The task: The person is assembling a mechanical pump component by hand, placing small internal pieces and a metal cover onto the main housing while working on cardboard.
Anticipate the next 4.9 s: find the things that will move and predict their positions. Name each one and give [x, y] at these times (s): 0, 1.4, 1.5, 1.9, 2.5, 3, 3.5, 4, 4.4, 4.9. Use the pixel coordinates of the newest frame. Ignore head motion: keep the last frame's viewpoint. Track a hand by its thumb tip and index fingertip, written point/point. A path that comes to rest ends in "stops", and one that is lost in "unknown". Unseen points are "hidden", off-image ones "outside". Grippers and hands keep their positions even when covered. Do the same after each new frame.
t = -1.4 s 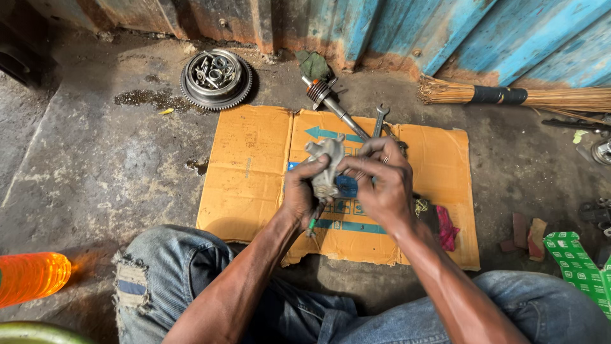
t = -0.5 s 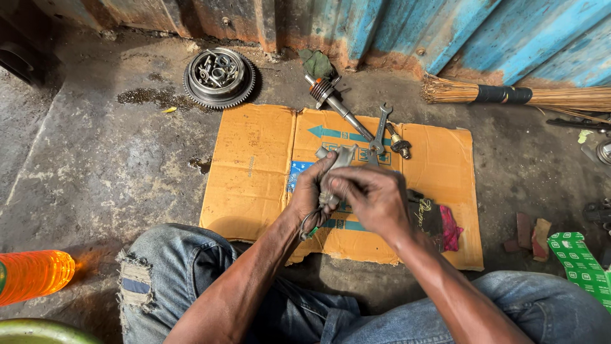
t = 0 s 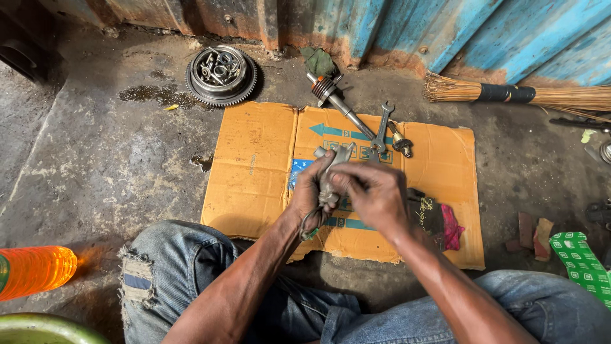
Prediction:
silver metal pump housing with wire: [331, 170] [322, 166] [320, 163] [326, 164] [324, 164] [335, 170] [332, 171] [337, 173] stops
small piece of brown sandpaper: hidden hidden [332, 184] [333, 179] [334, 170] [337, 180] [346, 171] [343, 179] [341, 176] [342, 188]
left hand: [328, 151]/[341, 169] [315, 142]/[330, 159] [313, 141]/[325, 158] [316, 149]/[337, 160] [315, 148]/[337, 163] [330, 152]/[345, 175] [324, 149]/[340, 169] [333, 154]/[350, 177] stops
right hand: [337, 174]/[335, 165] [339, 183]/[337, 174] [341, 181]/[340, 172] [345, 179]/[337, 172] [347, 174]/[347, 166] [339, 178]/[341, 169] [351, 171]/[355, 164] [344, 188]/[342, 178] [346, 181]/[346, 172] [341, 195]/[339, 190]

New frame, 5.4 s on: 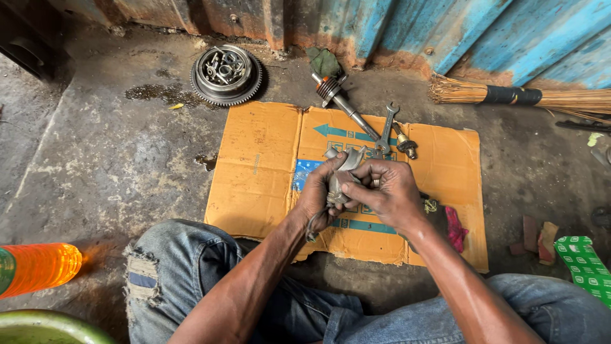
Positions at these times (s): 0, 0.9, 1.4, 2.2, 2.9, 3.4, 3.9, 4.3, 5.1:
silver metal pump housing with wire: [343, 172] [341, 172] [340, 166] [341, 172] [338, 168] [332, 167] [323, 171] [338, 182] [344, 179]
small piece of brown sandpaper: [347, 181] [347, 177] [343, 177] [342, 181] [370, 185] [358, 179] [363, 179] [362, 180] hidden
left hand: [341, 152]/[353, 179] [337, 151]/[351, 172] [336, 147]/[351, 172] [336, 150]/[352, 173] [337, 171]/[346, 163] [352, 195]/[339, 164] [352, 191]/[344, 173] [363, 188]/[345, 181] [357, 187]/[347, 180]
right hand: [349, 186]/[353, 185] [343, 181]/[342, 179] [343, 182]/[339, 177] [342, 187]/[342, 186] [378, 187]/[374, 183] [361, 178]/[354, 178] [375, 162]/[365, 168] [368, 173]/[365, 178] [366, 168]/[365, 177]

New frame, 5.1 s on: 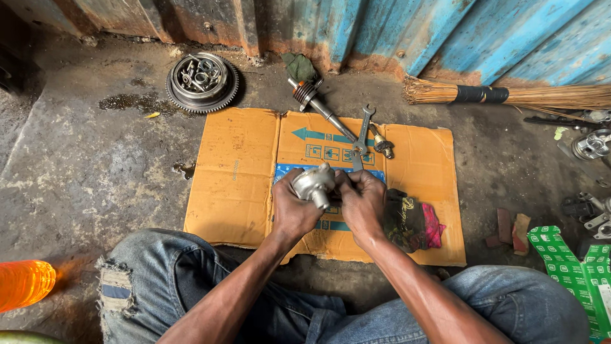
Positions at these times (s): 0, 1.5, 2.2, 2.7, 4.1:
silver metal pump housing with wire: [316, 184] [309, 190] [307, 187] [315, 190] [303, 180]
left hand: [330, 192]/[319, 185] [330, 200]/[323, 190] [324, 194]/[320, 188] [330, 201]/[323, 184] [322, 213]/[319, 192]
right hand: [338, 172]/[337, 182] [334, 181]/[338, 189] [332, 186]/[337, 192] [341, 180]/[342, 190] [342, 195]/[324, 197]

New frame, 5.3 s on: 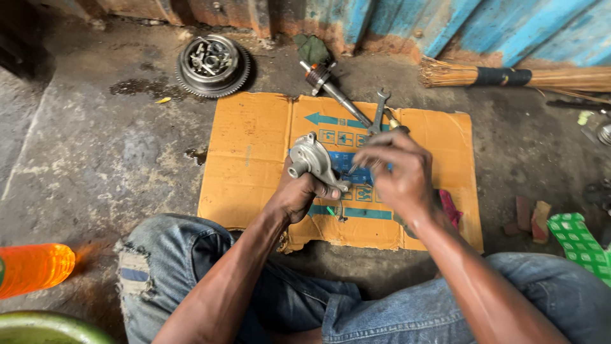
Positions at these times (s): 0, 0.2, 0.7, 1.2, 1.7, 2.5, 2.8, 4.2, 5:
silver metal pump housing with wire: [312, 161] [317, 165] [322, 168] [325, 170] [326, 171] [330, 169] [330, 167] [329, 169] [331, 172]
left hand: [335, 191]/[335, 164] [339, 195]/[338, 168] [334, 196]/[335, 175] [331, 187]/[336, 171] [335, 191]/[337, 171] [346, 176]/[331, 169] stops
right hand: [371, 162]/[354, 161] [372, 162]/[354, 160] [386, 171]/[358, 170] [382, 173]/[361, 170] [372, 175]/[354, 176] [359, 163]/[355, 167] [356, 164]/[357, 170] stops

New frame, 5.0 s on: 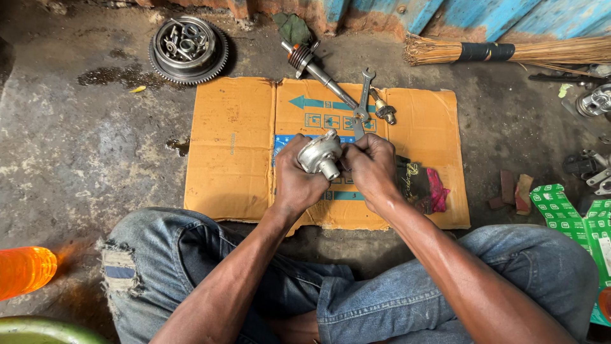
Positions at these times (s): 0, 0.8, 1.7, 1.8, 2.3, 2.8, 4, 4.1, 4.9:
silver metal pump housing with wire: [320, 156] [321, 155] [305, 143] stops
small piece of brown sandpaper: hidden hidden [344, 142] [344, 146] [336, 161] [338, 166] [341, 175] [342, 175] [346, 178]
left hand: [335, 164]/[332, 150] [336, 163]/[324, 157] [331, 167]/[323, 147] [331, 170]/[324, 151] [328, 179]/[323, 153] [325, 183]/[321, 157] [321, 181]/[317, 158] stops
right hand: [347, 146]/[348, 154] [344, 147]/[351, 155] [349, 136]/[349, 136] [344, 147]/[341, 142] [350, 155]/[334, 154] [342, 158]/[333, 161] [349, 165]/[341, 165] [341, 157]/[335, 158] [360, 169]/[343, 173]

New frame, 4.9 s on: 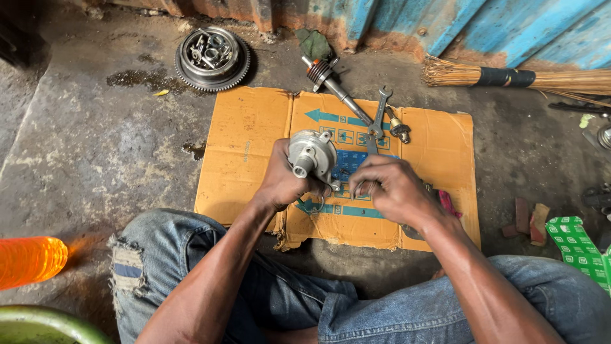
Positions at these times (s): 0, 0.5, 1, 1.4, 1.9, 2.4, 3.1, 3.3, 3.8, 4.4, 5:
silver metal pump housing with wire: [313, 157] [322, 167] [320, 166] [313, 148] [314, 156] [317, 160] [320, 163] [317, 161] [323, 161] [319, 160] [323, 163]
small piece of brown sandpaper: [354, 192] [348, 189] [341, 185] [352, 163] [339, 164] [365, 157] [337, 168] [338, 169] stops
left hand: [329, 195]/[326, 171] [330, 200]/[332, 174] [330, 197]/[331, 172] [329, 169]/[331, 152] [329, 147]/[324, 146] [328, 146]/[327, 148] [331, 149]/[326, 153] [324, 143]/[319, 147] [332, 147]/[322, 139] [329, 144]/[324, 145] [333, 149]/[320, 142]
right hand: [369, 185]/[352, 187] [356, 187]/[348, 189] [352, 187]/[344, 185] [356, 158]/[350, 160] [343, 161]/[337, 150] [368, 142]/[357, 151] [341, 153]/[340, 165] [343, 154]/[338, 166] [347, 157]/[355, 151] [345, 156]/[351, 152] [345, 160]/[352, 157]

